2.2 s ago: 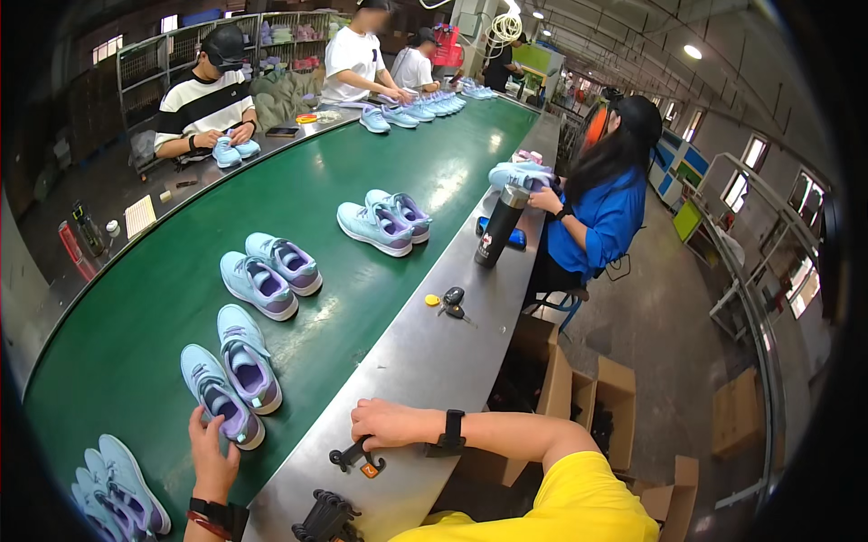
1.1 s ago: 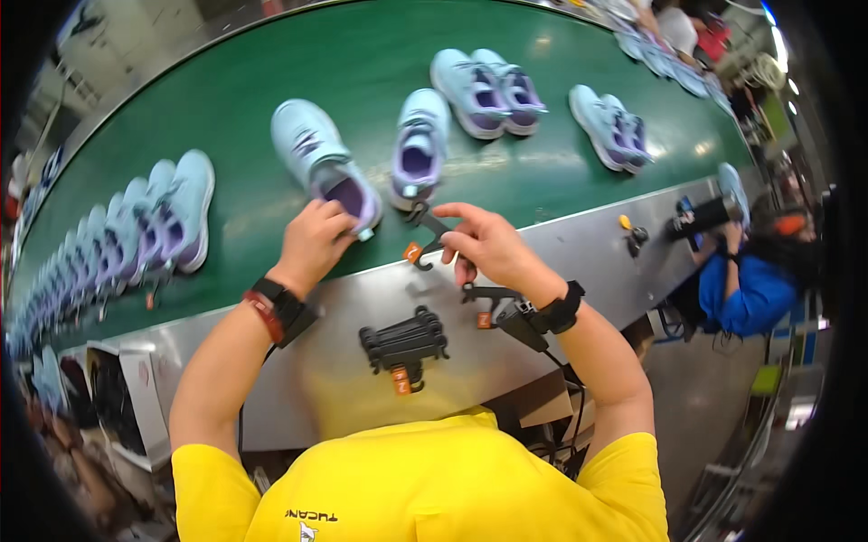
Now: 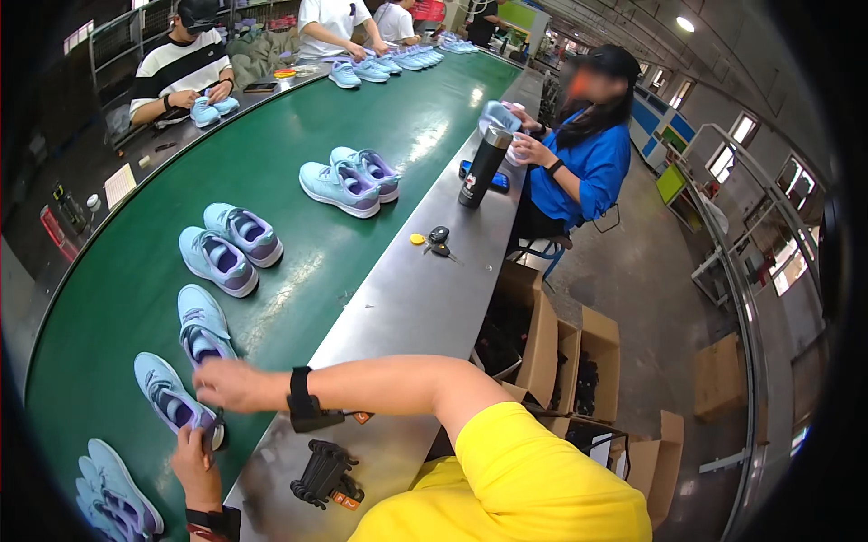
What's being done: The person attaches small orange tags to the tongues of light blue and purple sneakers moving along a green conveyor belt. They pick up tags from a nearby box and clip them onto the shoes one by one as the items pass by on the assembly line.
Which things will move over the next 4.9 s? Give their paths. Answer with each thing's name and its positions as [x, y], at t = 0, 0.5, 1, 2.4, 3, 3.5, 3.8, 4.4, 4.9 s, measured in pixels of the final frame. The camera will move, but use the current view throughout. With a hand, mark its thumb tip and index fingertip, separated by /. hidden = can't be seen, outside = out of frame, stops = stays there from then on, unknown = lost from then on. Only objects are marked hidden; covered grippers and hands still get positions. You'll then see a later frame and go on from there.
light blue and purple sneaker: [174, 397] [167, 405] [156, 416] [143, 430] stops
light blue and purple sneaker: [205, 329] [190, 338] [177, 355] [160, 394] stops
light blue and purple sneaker: [217, 260] [217, 260] [217, 260] [217, 260] [204, 332] [194, 335] [194, 340] stops
light blue and purple sneaker: [244, 233] [244, 233] [244, 233] [223, 308] [226, 307] [226, 307] [226, 307] [223, 308] [231, 303]
black hanger with orange tag: [228, 440] [205, 421] [203, 432] [194, 448] [184, 459] stops
black hanger with orange tag: [355, 416] [355, 416] [355, 416] [355, 416] [352, 376] [271, 372] [282, 401] [241, 377] [240, 364]
left hand: [204, 445]/[199, 420] [207, 442]/[210, 432] [211, 444]/[211, 434] [190, 469]/[177, 438] [232, 371]/[224, 351] [245, 379]/[242, 373] [249, 385]/[247, 378] [242, 390]/[239, 358] [243, 380]/[243, 365]
right hand: [207, 400]/[205, 392] [228, 397]/[228, 376] [227, 406]/[220, 384] [272, 349]/[257, 328] [373, 364]/[372, 353] [290, 368]/[277, 360] [287, 386]/[284, 384] [265, 325]/[247, 309] [267, 335]/[265, 319]

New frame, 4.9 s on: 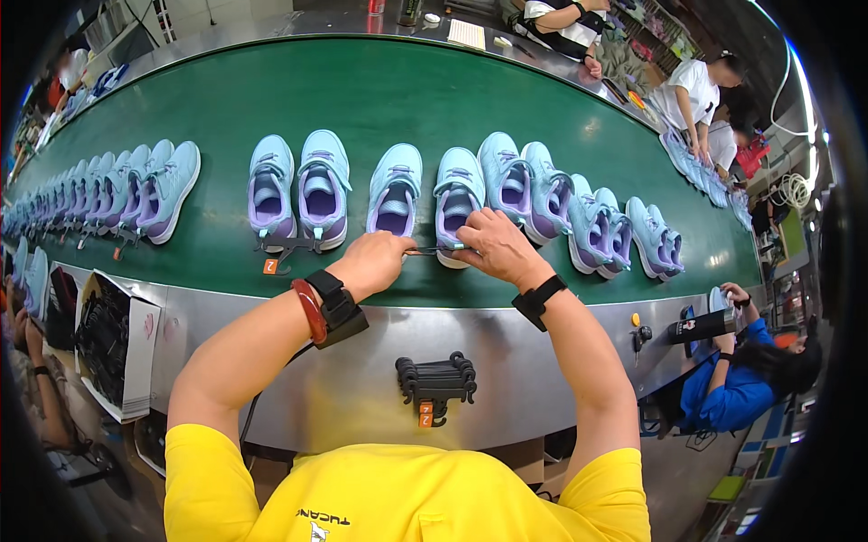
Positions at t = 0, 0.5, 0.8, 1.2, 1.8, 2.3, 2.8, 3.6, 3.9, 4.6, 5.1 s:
light blue and purple sneaker: [395, 194] [390, 191] [403, 190] [377, 192] stops
light blue and purple sneaker: [458, 203] [462, 199] [482, 186] [433, 200] [426, 197] stops
light blue and purple sneaker: [505, 176] [505, 176] [505, 176] [505, 176] [505, 176] [502, 183] [476, 167] [475, 173] [487, 186] [471, 188] [470, 189]
light blue and purple sneaker: [545, 191] [545, 191] [545, 191] [545, 191] [545, 191] [545, 191] [545, 191] [545, 191] [545, 191] [530, 192] [517, 202]
black hanger with orange tag: [422, 251] [425, 247] [411, 253] [387, 265] hidden hidden hidden [389, 265] stops
black hanger with orange tag: hidden hidden hidden hidden hidden hidden [492, 323] [490, 280] [504, 263] [502, 240] [492, 259]
left hand: [398, 257]/[410, 248] [396, 254]/[406, 248] [389, 255]/[390, 256] [340, 265]/[375, 248] [447, 240]/[467, 212] [465, 230]/[491, 204] [468, 228]/[474, 226] [471, 241]/[477, 237] [488, 255]/[504, 238] [479, 245]/[482, 238] [459, 264]/[491, 243]
right hand: [456, 255]/[469, 244] [459, 256]/[467, 243] [441, 250]/[445, 247] [425, 270]/[431, 244] [437, 403]/[432, 369] [457, 384]/[456, 374] [511, 324]/[504, 317] [502, 286]/[490, 272] [517, 262]/[502, 259] [519, 245]/[528, 233] [529, 261]/[530, 237]

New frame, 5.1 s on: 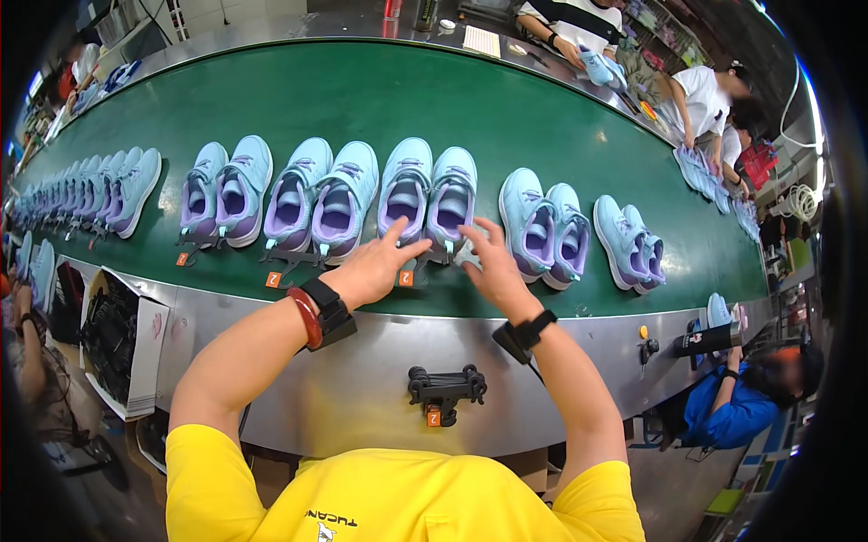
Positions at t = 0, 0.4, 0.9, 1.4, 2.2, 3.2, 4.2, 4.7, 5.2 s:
light blue and purple sneaker: [526, 222] [526, 222] [521, 218] [516, 213] [517, 226] [509, 220] [495, 213] [485, 213] [484, 216]
light blue and purple sneaker: [566, 234] [566, 234] [566, 234] [566, 234] [567, 238] [572, 229] [541, 222] [532, 226] [534, 230]
light blue and purple sneaker: [618, 241] [618, 241] [618, 241] [618, 241] [618, 241] [618, 241] [618, 241] [604, 238] [586, 242]
light blue and purple sneaker: [644, 248] [644, 248] [644, 248] [644, 248] [644, 248] [644, 248] [644, 248] [634, 243] [611, 247]
black hanger with orange tag: hidden hidden [517, 303] [490, 323] hidden [517, 272] [472, 274] [450, 274] [463, 268]
left hand: [385, 267]/[423, 246] [478, 268]/[501, 255] [511, 268]/[518, 260] [511, 280]/[514, 276] [521, 281]/[532, 280] [512, 277]/[517, 275] [492, 277]/[502, 269] [468, 282]/[479, 275] [468, 277]/[489, 261]
right hand: [467, 266]/[467, 239] [462, 401]/[457, 378] [547, 320]/[543, 307] [527, 327]/[521, 311] [574, 285]/[573, 262] [553, 286]/[565, 275] [532, 273]/[535, 248] [606, 277]/[616, 266] [574, 284]/[591, 263]

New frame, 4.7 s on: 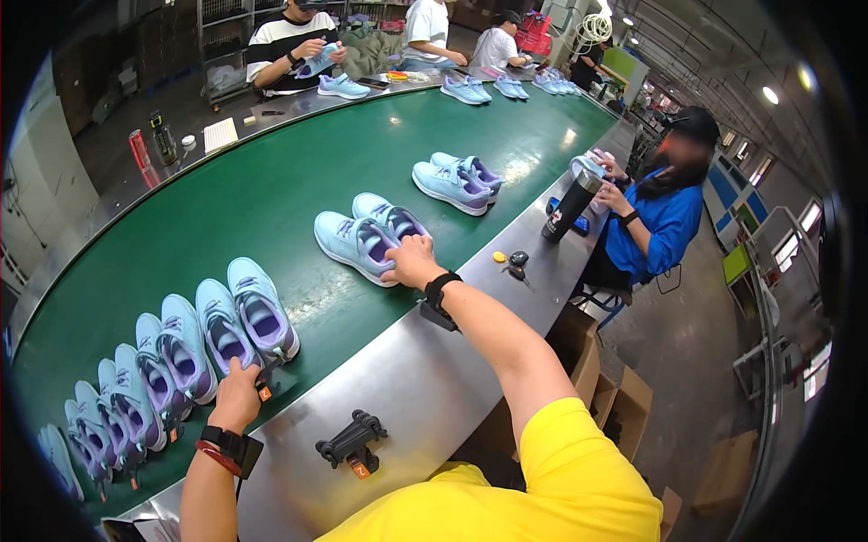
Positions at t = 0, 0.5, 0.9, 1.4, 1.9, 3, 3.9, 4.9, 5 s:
light blue and purple sneaker: [355, 248] [302, 291] [309, 285] [307, 273] [298, 276] [281, 290] [279, 290] [270, 294] [270, 294]
light blue and purple sneaker: [393, 225] [344, 266] [351, 271] [351, 271] [351, 271] [334, 274] [345, 250] [302, 281] [301, 282]
light blue and purple sneaker: [450, 187] [450, 187] [450, 187] [450, 187] [450, 187] [450, 187] [450, 187] [450, 187] [428, 190]
black hanger with orange tag: [269, 375] [263, 381] [256, 382] [247, 384] stops
black hanger with orange tag: hidden hidden hidden [369, 345] [358, 338] [326, 317] [330, 312] [311, 348] [311, 349]
left hand: [254, 390]/[257, 378] [246, 389]/[252, 364] [299, 341]/[308, 313] [325, 332]/[327, 325] [329, 331]/[328, 324] [309, 333]/[314, 323] [308, 332]/[312, 326] [294, 361]/[299, 348] [294, 361]/[299, 347]
right hand: [384, 279]/[390, 259] [330, 328]/[324, 302] [382, 437]/[364, 424] [376, 345]/[367, 335] [373, 341]/[364, 326] [354, 317]/[362, 301] [355, 305]/[358, 288] [428, 224]/[434, 197] [436, 221]/[443, 193]

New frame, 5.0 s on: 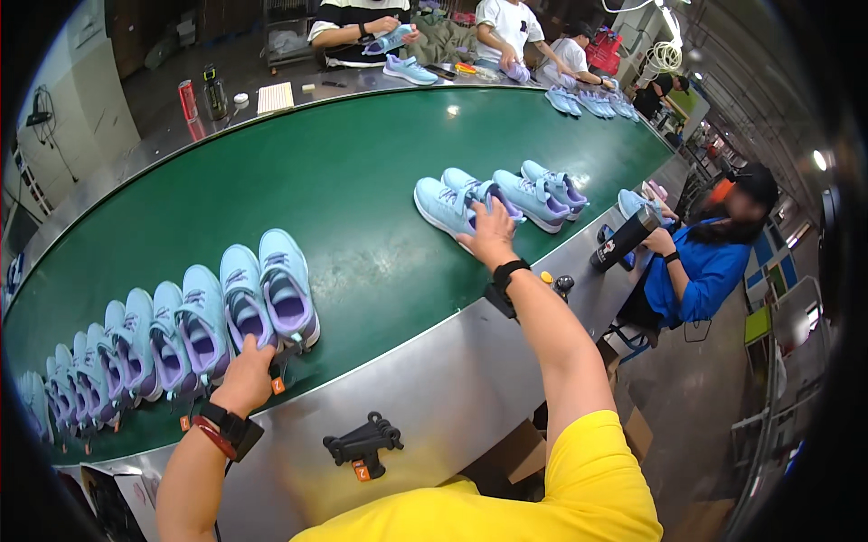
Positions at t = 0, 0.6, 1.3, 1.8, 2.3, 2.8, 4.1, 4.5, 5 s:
light blue and purple sneaker: [448, 209] [428, 228] [341, 283] [345, 268] [330, 268] [330, 268] [351, 264] stops
light blue and purple sneaker: [483, 198] [469, 215] [390, 255] [390, 255] [390, 255] [390, 255] [390, 255] [388, 252] [410, 243]
black hanger with orange tag: hidden hidden hidden [382, 406] [392, 333] [387, 349] [434, 437] stops
black hanger with orange tag: hidden hidden hidden hidden hidden hidden [388, 333] [384, 301] [388, 301]
left hand: [262, 375]/[271, 361] [276, 375]/[274, 354] [280, 353]/[293, 334] [355, 307]/[357, 293] [359, 320]/[359, 314] [360, 322]/[360, 316] [366, 328]/[376, 310] [363, 316]/[369, 305] [364, 316]/[368, 310]
right hand: [456, 240]/[471, 209] [438, 264]/[452, 247] [397, 421]/[380, 400] [402, 398]/[401, 394] [407, 337]/[397, 320] [402, 353]/[387, 343] [398, 316]/[390, 310] [412, 297]/[411, 282] [418, 292]/[423, 277]

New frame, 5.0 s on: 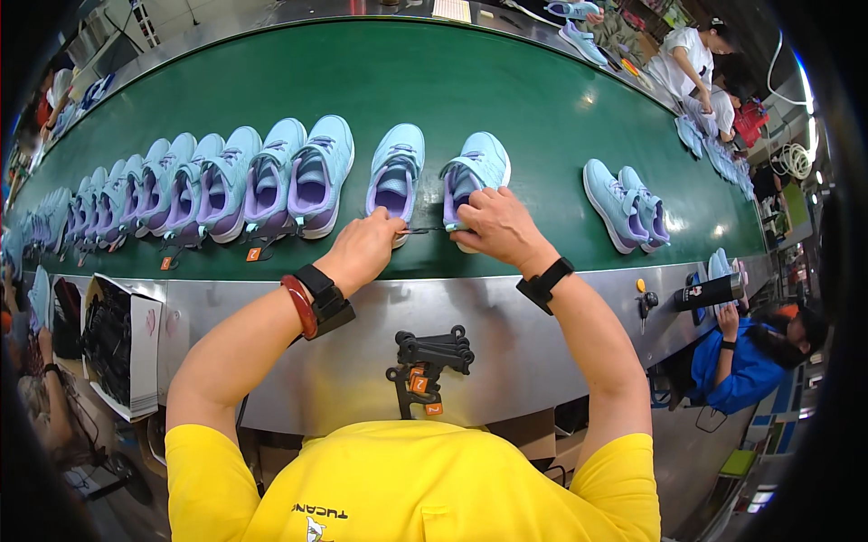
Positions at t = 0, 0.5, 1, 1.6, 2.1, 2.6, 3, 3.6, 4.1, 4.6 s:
light blue and purple sneaker: [395, 178] [378, 172] [373, 174] stops
light blue and purple sneaker: [475, 183] [423, 174] [413, 182] [409, 182] [416, 178] stops
light blue and purple sneaker: [613, 205] [613, 205] [601, 202] [591, 200] [478, 193] [481, 192] [483, 191] [480, 191] [478, 190] [491, 192]
light blue and purple sneaker: [643, 207] [643, 207] [642, 207] [626, 203] [520, 179] [517, 192] stops
black hanger with orange tag: [422, 230] [399, 246] [387, 250] [386, 253] [389, 240] [398, 243] stops
black hanger with orange tag: hidden hidden hidden hidden hidden hidden [475, 337] [510, 287] [504, 282] [498, 275]
left hand: [390, 235]/[397, 231] [366, 243]/[385, 230] [353, 248]/[366, 239] [354, 250]/[370, 239] [351, 245]/[380, 218] [476, 238]/[486, 221] [470, 258]/[476, 250] [472, 259]/[477, 252] [471, 257]/[477, 251] [478, 257]/[495, 242]
right hand: [458, 236]/[470, 223] [440, 221]/[435, 194] [605, 236]/[620, 226] [588, 232]/[601, 232] [482, 214]/[497, 207] [472, 359]/[467, 340] [484, 348]/[486, 338] [518, 282]/[517, 279] [512, 278]/[505, 269] [507, 269]/[494, 264]

